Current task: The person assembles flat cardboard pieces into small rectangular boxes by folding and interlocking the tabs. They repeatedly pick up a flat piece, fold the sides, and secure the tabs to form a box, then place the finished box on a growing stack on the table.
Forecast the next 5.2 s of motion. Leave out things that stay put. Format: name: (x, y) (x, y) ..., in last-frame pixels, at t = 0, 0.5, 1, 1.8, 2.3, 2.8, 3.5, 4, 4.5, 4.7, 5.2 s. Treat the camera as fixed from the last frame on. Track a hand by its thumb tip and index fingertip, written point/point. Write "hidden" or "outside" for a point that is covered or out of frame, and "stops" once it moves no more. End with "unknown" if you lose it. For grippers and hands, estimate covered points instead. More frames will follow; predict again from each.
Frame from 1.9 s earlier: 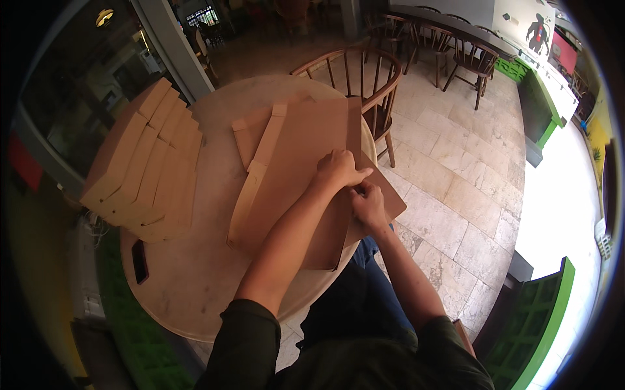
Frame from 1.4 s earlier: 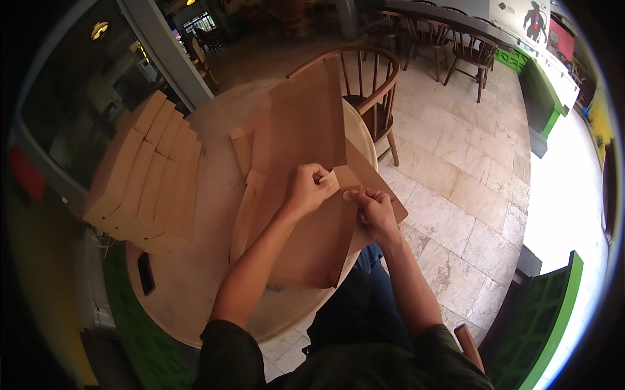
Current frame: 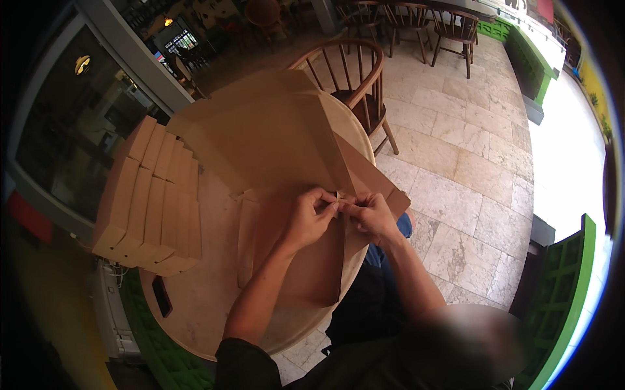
brown cardboard box: (288, 190) (293, 192) (292, 188) (310, 200) (301, 219) (297, 197) (293, 208) (292, 209) (271, 219) (275, 224) (305, 187)
left hand: (335, 204)/(335, 204) (338, 202)/(343, 200) (339, 195)/(344, 197) (324, 164)/(330, 180) (272, 171)/(267, 178) (290, 182)/(285, 188) (285, 187)/(282, 191) (294, 187)/(293, 191) (302, 181)/(304, 169) (306, 195)/(311, 175) (276, 207)/(262, 201)
right hand: (339, 204)/(342, 212) (345, 202)/(346, 211) (350, 208)/(350, 203) (376, 163)/(374, 154) (333, 221)/(323, 209) (320, 180)/(322, 176) (306, 181)/(308, 176) (315, 182)/(310, 176) (314, 185)/(317, 172) (294, 209)/(301, 155) (352, 106)/(337, 82)

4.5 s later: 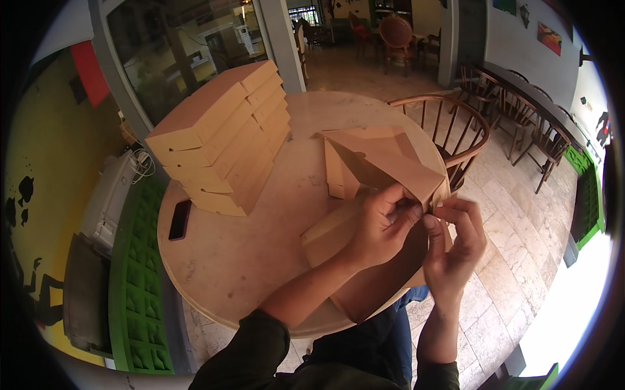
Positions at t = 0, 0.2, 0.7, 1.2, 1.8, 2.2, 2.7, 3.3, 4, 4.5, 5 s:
brown cardboard box: (376, 224) (378, 230) (394, 212) (408, 202) (422, 224) (433, 216) (431, 216) (433, 215) (436, 216) (407, 213) (404, 219)
left hand: (419, 209)/(427, 201) (412, 221)/(428, 209) (354, 213)/(343, 200) (360, 203)/(357, 204) (372, 213)/(373, 215) (387, 212)/(382, 218) (388, 214)/(383, 221) (386, 213)/(385, 220) (387, 219)/(388, 221) (368, 218)/(366, 211) (362, 217)/(361, 218)
right hand: (428, 218)/(440, 210) (405, 228)/(440, 190) (469, 172)/(469, 147) (376, 192)/(377, 187) (385, 214)/(385, 211) (394, 222)/(391, 215) (394, 223)/(392, 218) (395, 223)/(394, 215) (392, 219)/(389, 221) (369, 225)/(363, 225) (357, 239)/(364, 234)

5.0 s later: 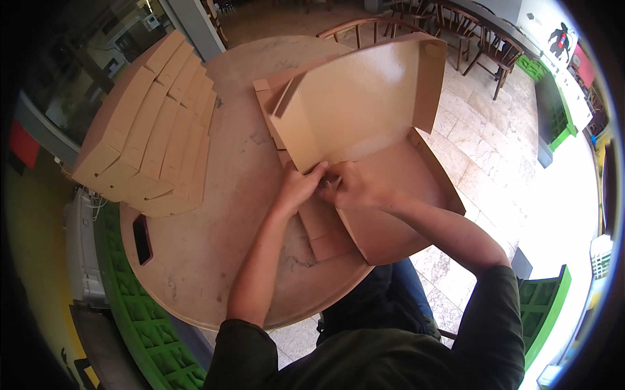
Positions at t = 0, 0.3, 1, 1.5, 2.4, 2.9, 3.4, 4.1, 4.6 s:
brown cardboard box: (371, 151) (352, 144) (318, 153) (326, 152) (339, 150) (345, 161) (396, 149) (382, 189) (370, 181)
left hand: (323, 163)/(323, 164) (281, 124)/(280, 117) (285, 124)/(280, 135) (292, 129)/(285, 141) (299, 123)/(258, 105) (253, 126)/(223, 92) (262, 126)/(264, 81) (337, 262)/(335, 225) (328, 248)/(326, 252)
right hand: (326, 189)/(331, 180) (317, 160)/(328, 158) (313, 116)/(308, 107) (314, 125)/(312, 118) (298, 128)/(291, 128) (384, 81)/(388, 54) (436, 92)/(416, 59) (427, 226)/(432, 195) (416, 218)/(415, 188)

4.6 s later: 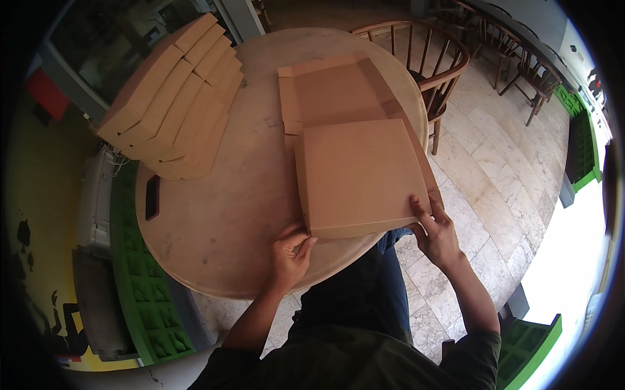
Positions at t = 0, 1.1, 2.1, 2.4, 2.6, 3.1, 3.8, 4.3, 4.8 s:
brown cardboard box: (363, 177) (363, 173) outside (170, 3) (165, 18) (173, 33) stops
flat brown cardboard box blank: (340, 112) (340, 112) (340, 112) (340, 112) (340, 112) (340, 112) (340, 112) (352, 133) (349, 130)
left hand: (314, 236)/(311, 239) (336, 184)/(305, 159) (101, 144)/(95, 134) (108, 147)/(98, 141) (101, 158)/(96, 151) (96, 165)/(91, 159) (92, 159)/(93, 149) (165, 135)/(155, 109) (352, 262)/(353, 238)
right hand: (408, 225)/(411, 194) (393, 179)/(414, 154) (207, 18)/outside (161, 15)/outside (157, 26)/outside (161, 39)/(182, 11) (271, 109)/(267, 83) (369, 238)/(364, 215) (373, 208)/(362, 201)

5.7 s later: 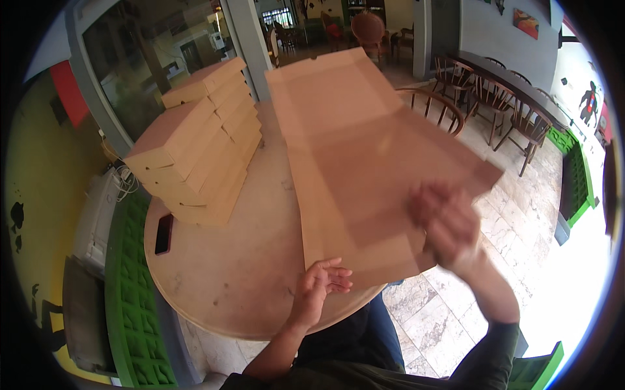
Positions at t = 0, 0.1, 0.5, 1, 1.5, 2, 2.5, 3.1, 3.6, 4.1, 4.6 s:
flat brown cardboard box blank: (356, 156) (356, 190) (362, 212) (365, 213) (364, 212) (363, 213) (363, 215) (364, 209) (371, 215) (360, 208) (358, 200)
left hand: (330, 272)/(340, 262) (317, 269)/(337, 261) (350, 281)/(355, 283) (360, 296)/(358, 300) (362, 292)/(363, 295) (362, 297)/(365, 297) (367, 297)/(366, 302) (370, 306)/(374, 297) (370, 307)/(369, 302) (373, 307)/(369, 305) (339, 281)/(340, 280)
right hand: (421, 217)/(419, 204) (412, 272)/(407, 262) (381, 302)/(381, 294) (382, 303)/(374, 288) (385, 301)/(372, 286) (385, 305)/(372, 286) (382, 293)/(380, 290) (376, 287)/(376, 291) (379, 288)/(381, 291) (445, 229)/(453, 217) (401, 269)/(398, 269)

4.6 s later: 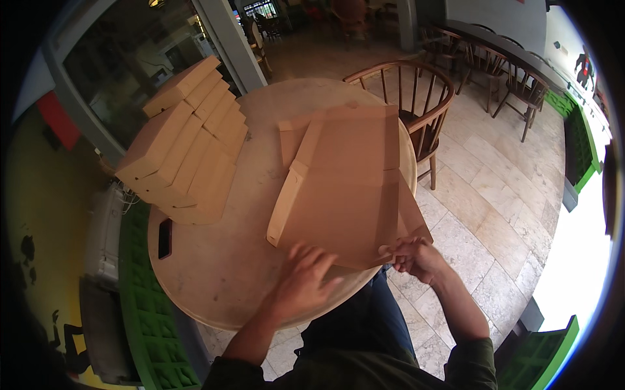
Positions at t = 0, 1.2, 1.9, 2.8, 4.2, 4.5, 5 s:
flat brown cardboard box blank: (344, 180) (351, 182) (350, 182) (348, 187) (333, 193) (324, 195) (308, 224)
left hand: (330, 267)/(331, 265) (348, 257)/(345, 263) (346, 264)/(350, 257) (349, 268)/(350, 267) (368, 207)/(368, 206) (364, 219)/(366, 216) (348, 227)/(343, 229)
right hand: (396, 249)/(393, 249) (360, 261)/(363, 269) (356, 270)/(358, 276) (363, 265)/(361, 272) (377, 224)/(381, 233) (378, 220)/(377, 231) (376, 227)/(374, 232)

